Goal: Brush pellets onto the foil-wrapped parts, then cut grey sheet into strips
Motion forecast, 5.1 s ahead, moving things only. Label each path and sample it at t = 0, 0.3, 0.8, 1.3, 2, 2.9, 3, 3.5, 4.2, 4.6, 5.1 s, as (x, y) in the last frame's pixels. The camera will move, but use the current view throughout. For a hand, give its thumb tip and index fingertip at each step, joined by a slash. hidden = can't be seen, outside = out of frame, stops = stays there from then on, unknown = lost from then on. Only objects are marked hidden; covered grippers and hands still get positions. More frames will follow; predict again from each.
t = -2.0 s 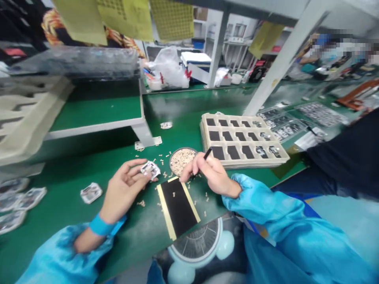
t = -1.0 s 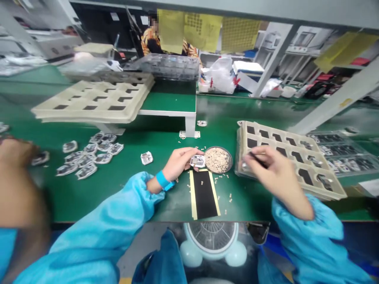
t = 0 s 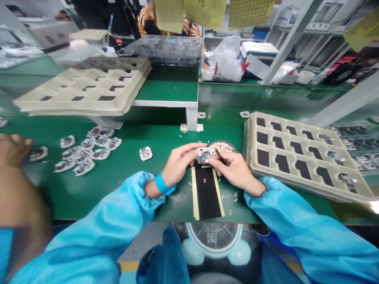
black tweezers: (220, 156) (221, 152) (223, 152) (223, 152) (223, 150) (223, 154) (223, 153) (228, 150) (215, 157) (217, 150) (223, 155)
white plastic housing: (205, 155) (206, 154) (209, 152) (210, 153) (215, 155) (214, 159) (212, 157) (213, 160) (205, 158) (186, 147) (163, 133)
white plastic housing: (201, 115) (201, 115) (201, 115) (201, 115) (201, 115) (201, 115) (201, 115) (201, 115) (201, 115) (201, 115) (177, 125)
small circuit board: (205, 156) (206, 154) (209, 153) (209, 153) (215, 155) (214, 160) (212, 158) (213, 161) (205, 158) (186, 147) (163, 133)
left hand: (199, 150)/(205, 146) (203, 155)/(207, 145) (210, 161)/(208, 144) (209, 160)/(208, 145) (210, 161)/(210, 148) (208, 161)/(207, 153) (207, 159)/(208, 152) (206, 159)/(210, 153) (203, 157)/(208, 151) (167, 115)/(164, 112) (186, 130)/(178, 123)
right hand: (209, 159)/(212, 167) (210, 156)/(213, 165) (212, 155)/(213, 161) (212, 155)/(212, 161) (211, 158)/(215, 151) (209, 161)/(210, 156) (208, 159)/(209, 154) (217, 152)/(215, 152) (211, 159)/(209, 157) (217, 154)/(216, 153) (215, 158)/(214, 160)

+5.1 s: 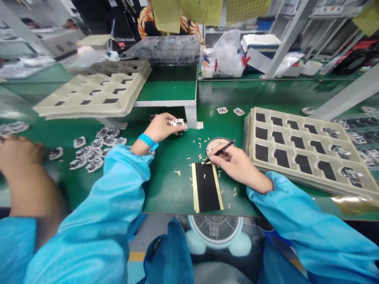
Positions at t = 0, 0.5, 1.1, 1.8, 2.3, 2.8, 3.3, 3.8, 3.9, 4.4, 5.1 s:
black tweezers: (220, 151) (218, 151) (219, 151) (220, 155) (218, 161) (218, 159) (249, 141) (360, 146) (354, 146) (218, 146) (214, 143)
white plastic housing: (152, 128) (130, 117) stops
white plastic housing: (177, 123) (190, 165) (192, 167) (193, 167) (193, 166) (192, 166) (196, 165) (201, 160) (201, 161) (197, 154) (198, 147)
small circuit board: (152, 128) (130, 116) stops
small circuit board: hidden hidden hidden hidden hidden hidden hidden (348, 149) (342, 147) (200, 151) (200, 148)
left hand: (186, 128)/(178, 122) (198, 163)/(202, 163) (196, 167)/(201, 164) (195, 167)/(198, 163) (196, 168)/(198, 162) (195, 168)/(198, 162) (197, 164)/(201, 157) (203, 156)/(202, 155) (204, 155)/(203, 155) (195, 146)/(202, 142) (201, 156)/(203, 139)
right hand: (212, 154)/(212, 157) (208, 155)/(210, 154) (209, 155)/(210, 154) (208, 158)/(208, 157) (207, 165)/(204, 162) (207, 165)/(206, 164) (239, 143)/(234, 153) (341, 151)/(348, 150) (344, 151)/(351, 151) (206, 154)/(210, 154) (204, 149)/(209, 155)

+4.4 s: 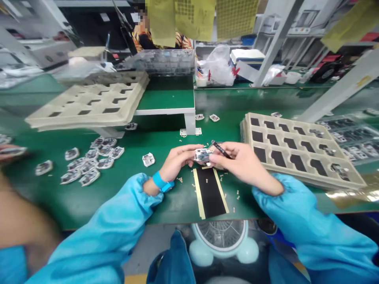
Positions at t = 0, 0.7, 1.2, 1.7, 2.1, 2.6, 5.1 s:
white plastic housing: (200, 117) (200, 117) (200, 117) (200, 117) hidden hidden (178, 126)
left hand: (198, 152)/(203, 147) (204, 161)/(204, 144) (203, 159)/(204, 145) (202, 161)/(205, 147) (207, 162)/(205, 148) (206, 159)/(207, 153) (186, 136)/(182, 127)

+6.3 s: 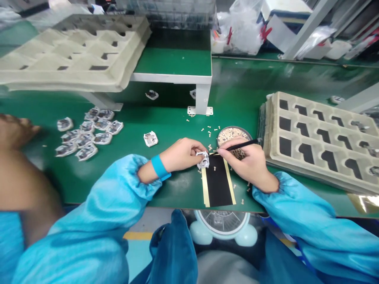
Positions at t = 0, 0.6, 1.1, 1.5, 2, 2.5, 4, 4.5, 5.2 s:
black tweezers: (236, 147) (230, 152) (234, 151) (233, 151) (234, 153) (232, 156) outside (238, 145) (239, 131)
white plastic housing: (203, 159) (203, 159) (204, 159) (205, 159) (205, 159) (204, 159) (225, 151) (211, 142) (221, 137)
small circuit board: hidden hidden hidden hidden hidden hidden outside (221, 139) (223, 137)
left hand: (203, 158)/(207, 155) (203, 157)/(207, 155) (200, 159)/(210, 156) (201, 163)/(209, 154) (200, 163)/(209, 153) (202, 160)/(211, 156) (228, 145)/(223, 141) (206, 126)/(214, 126) (219, 144)/(218, 126)
right hand: (221, 150)/(221, 149) (217, 156)/(216, 153) (219, 158)/(218, 155) (219, 157)/(218, 155) (219, 160)/(218, 156) (218, 162)/(216, 160) outside (221, 146)/(223, 146) (224, 139)/(222, 142)

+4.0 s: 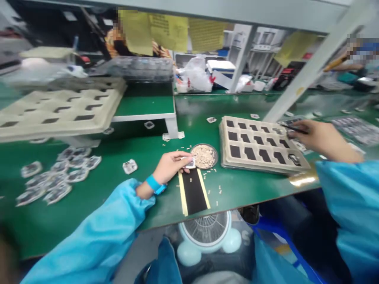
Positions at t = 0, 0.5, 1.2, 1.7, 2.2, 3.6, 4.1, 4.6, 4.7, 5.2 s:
black tweezers: (294, 129) (198, 156) (200, 147) (200, 147) (199, 149) (196, 157) (199, 149) (202, 155) (200, 155) (198, 155)
white plastic housing: (189, 163) (178, 157) (183, 152) (185, 153) (186, 155) (179, 158) (152, 125) stops
white plastic housing: (149, 125) (149, 125) (149, 125) (149, 125) (149, 125) (149, 125) (148, 131) (147, 137) (160, 149) (171, 164)
small circuit board: (284, 132) (178, 153) (183, 152) (185, 152) (186, 155) (179, 158) (152, 125) stops
left hand: (194, 158)/(193, 156) (174, 147)/(183, 146) (186, 159)/(186, 146) (189, 160)/(186, 147) (189, 160)/(190, 158) (181, 160)/(179, 164) unknown
right hand: (287, 133)/(290, 128) (186, 160)/(189, 159) (190, 154)/(191, 157) (190, 157)/(193, 151) (188, 158)/(191, 155) (191, 160)/(191, 159) (200, 152)/(197, 150) (191, 161)/(192, 161) (189, 161)/(191, 160) (188, 159)/(192, 159)

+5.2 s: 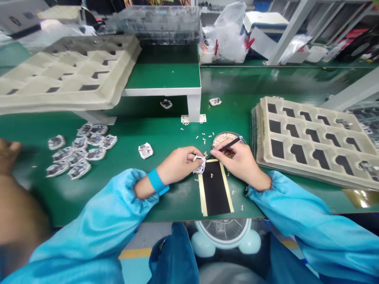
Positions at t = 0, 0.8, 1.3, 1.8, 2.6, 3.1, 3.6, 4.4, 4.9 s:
black tweezers: (225, 147) (233, 154) (230, 157) (237, 156) (236, 152) (247, 151) (240, 151) (237, 148) (304, 164)
white plastic housing: (199, 164) (199, 162) (200, 161) (205, 156) (214, 161) (210, 157) (205, 154) (207, 154) (215, 153)
left hand: (203, 162)/(203, 160) (202, 160)/(204, 154) (201, 159)/(204, 155) (204, 155)/(206, 148) (210, 163)/(214, 151) (207, 154)/(210, 145) (202, 149)/(205, 142) (203, 147)/(205, 141) (207, 151)/(202, 135)
right hand: (212, 151)/(216, 151) (216, 157)/(218, 155) (213, 160)/(214, 158) (218, 160)/(221, 155) (218, 156)/(221, 152) (225, 155)/(229, 151) (221, 156)/(223, 152) (221, 154)/(223, 152) (294, 164)/(274, 179)

